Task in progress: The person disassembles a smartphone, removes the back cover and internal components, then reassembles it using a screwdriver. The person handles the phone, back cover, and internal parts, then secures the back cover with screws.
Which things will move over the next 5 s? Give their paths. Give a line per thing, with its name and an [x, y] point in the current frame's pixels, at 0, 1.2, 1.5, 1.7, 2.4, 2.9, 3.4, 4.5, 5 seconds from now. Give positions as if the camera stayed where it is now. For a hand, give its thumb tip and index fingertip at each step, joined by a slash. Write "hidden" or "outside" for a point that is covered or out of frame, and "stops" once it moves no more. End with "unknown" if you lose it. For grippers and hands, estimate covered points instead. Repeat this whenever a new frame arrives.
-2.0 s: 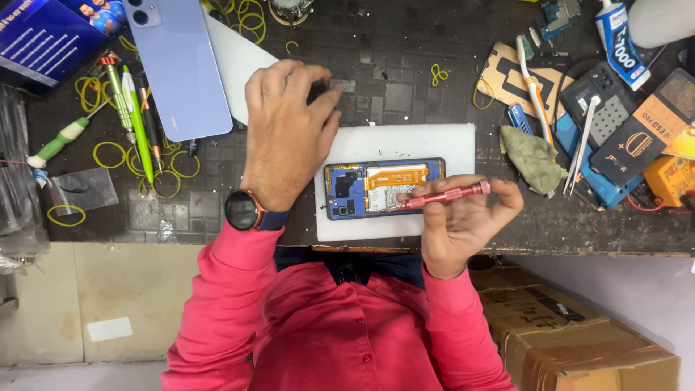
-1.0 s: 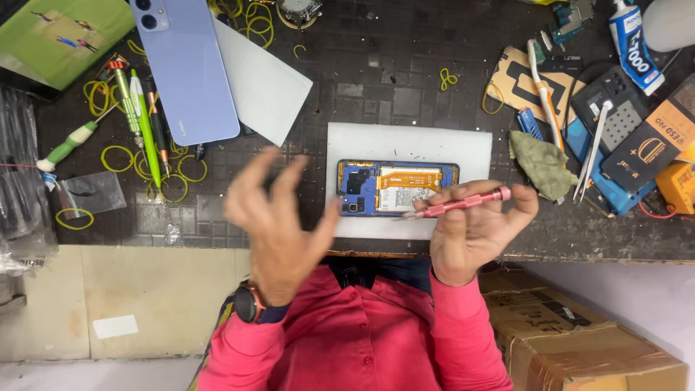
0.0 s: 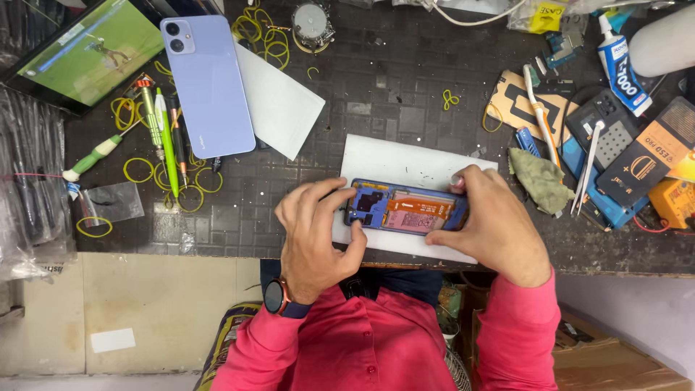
opened blue smartphone: [407, 210] [466, 119] [454, 127] [452, 125] [466, 119] [461, 122] [457, 121] [409, 217] [397, 219]
pink metal screwdriver: hidden [495, 191] [467, 189] [463, 191] [488, 193] [476, 187] [482, 182] [491, 232] [514, 241]
left hand: [356, 224]/[350, 189] [356, 217]/[358, 211] [356, 217]/[358, 211] [357, 217]/[359, 211] [357, 217]/[359, 211] [356, 216]/[358, 211] [357, 215]/[358, 208] [408, 212]/[410, 159] [334, 169]/[418, 161]
right hand: [430, 239]/[457, 185] [481, 157]/[491, 159] [471, 157]/[469, 157] [469, 158]/[466, 160] [495, 162]/[489, 164] [481, 158]/[477, 161] [488, 159]/[479, 159] [475, 236]/[456, 220] [504, 238]/[516, 229]

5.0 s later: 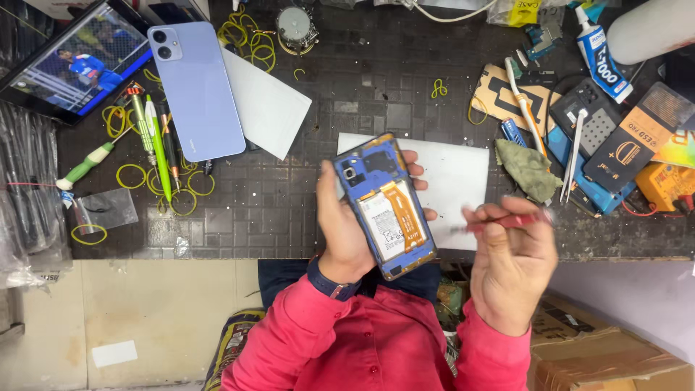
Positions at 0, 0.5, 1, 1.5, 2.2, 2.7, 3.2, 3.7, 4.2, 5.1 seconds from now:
opened blue smartphone: [386, 206] [391, 221] [392, 220] [391, 219] [392, 223] [390, 224] [392, 222] [400, 179] stops
pink metal screwdriver: [503, 223] [474, 183] [471, 184] [464, 180] [453, 175] [455, 169] [504, 147] [475, 140] [473, 135] [448, 132]
left hand: [322, 161]/[404, 149] [347, 172]/[413, 169] [348, 172]/[409, 168] [345, 169]/[413, 170] [342, 181]/[413, 177] [340, 179]/[412, 176] [342, 174]/[415, 167] [349, 134]/[415, 120] [354, 129]/[420, 118] [356, 129]/[418, 120]
right hand: [493, 221]/[504, 211] [442, 177]/[519, 169] [438, 178]/[510, 169] [448, 181]/[505, 165] [438, 177]/[479, 144] [441, 177]/[487, 153] [491, 145]/[541, 133] [471, 138]/[509, 130] [470, 135]/[505, 131] [440, 134]/[487, 118]

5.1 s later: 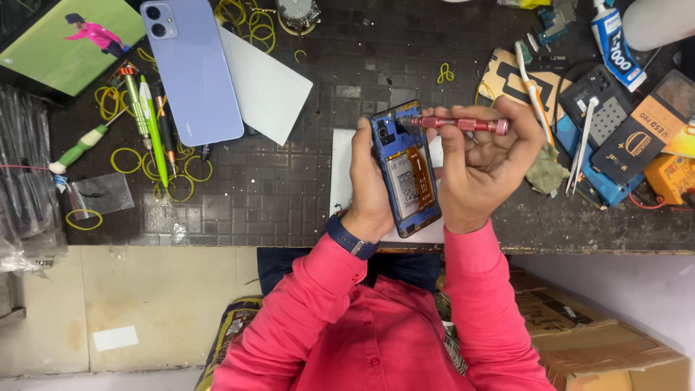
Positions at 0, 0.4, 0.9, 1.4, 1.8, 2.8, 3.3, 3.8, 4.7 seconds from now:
pink metal screwdriver: [456, 124] [469, 125] [476, 123] [492, 121] [532, 152] [489, 234] [490, 234] [490, 233] [498, 234]
left hand: [360, 119]/[424, 111] [355, 120]/[419, 109] [353, 121]/[421, 108] [351, 125]/[412, 105] stops
right hand: [448, 126]/[498, 109] [461, 124]/[511, 115] [472, 123]/[517, 104] [497, 119]/[557, 100] [548, 148]/[588, 133] [463, 230]/[535, 215] [465, 229]/[534, 215] [468, 227]/[533, 218] [476, 225]/[539, 225]

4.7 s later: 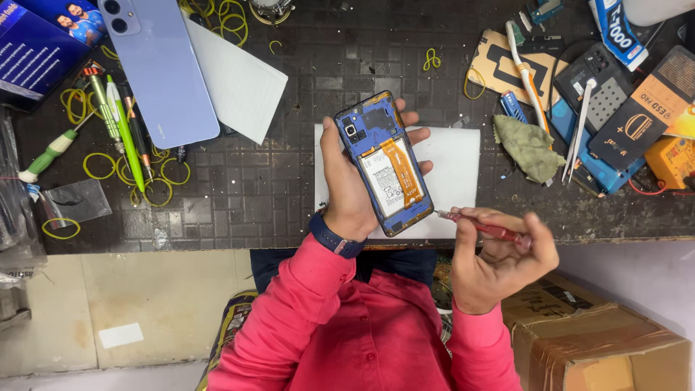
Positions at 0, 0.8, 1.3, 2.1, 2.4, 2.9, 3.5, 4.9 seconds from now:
pink metal screwdriver: [485, 228] [459, 224] [470, 216] [468, 212] [471, 212] [474, 214] stops
right hand: [464, 218]/[528, 219] [468, 229]/[475, 232] [481, 220]/[486, 216] [482, 208]/[483, 204] [478, 216]/[487, 205] [481, 216]/[492, 209] [487, 209]/[492, 206] [485, 210]/[494, 205]

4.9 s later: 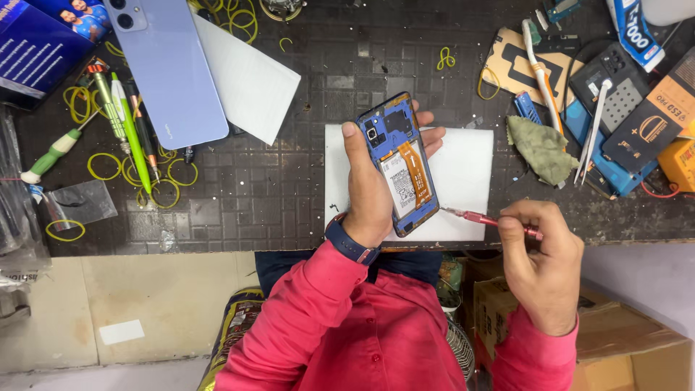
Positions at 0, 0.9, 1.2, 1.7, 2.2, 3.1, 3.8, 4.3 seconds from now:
pink metal screwdriver: [492, 223] [522, 209] [466, 223] [458, 223] [455, 216] [580, 200] [504, 215] [503, 214]
right hand: [501, 217]/[510, 212] [497, 199]/[502, 191] [448, 220]/[455, 209] [450, 214]/[455, 215] [442, 214]/[452, 209] [569, 200]/[566, 190] [481, 214]/[551, 205] [478, 213]/[547, 206]

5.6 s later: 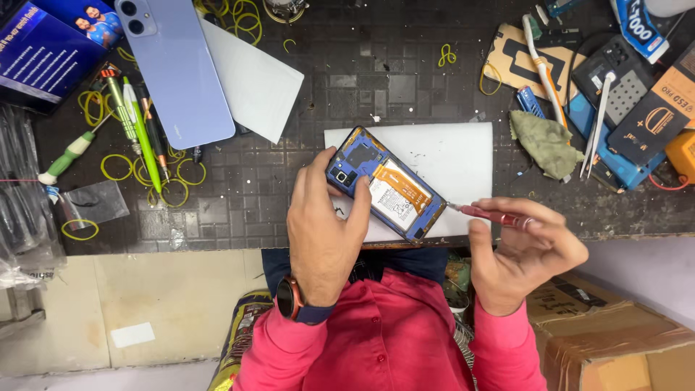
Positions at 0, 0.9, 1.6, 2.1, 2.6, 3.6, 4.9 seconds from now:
pink metal screwdriver: [494, 216] [490, 212] [495, 213] [485, 223] [491, 220] [534, 224] [514, 210]
left hand: [362, 181]/[329, 148] [362, 182]/[327, 151] [366, 186]/[324, 154] [391, 207]/[354, 168] [434, 227]/[423, 193] [440, 216]/[438, 205] [442, 210]/[435, 200]
right hand: [482, 215]/[536, 228] [484, 212]/[536, 219] [482, 213]/[534, 227] [465, 223]/[528, 232] [476, 216]/[528, 218] [529, 217]/[582, 217] [509, 202]/[546, 194]

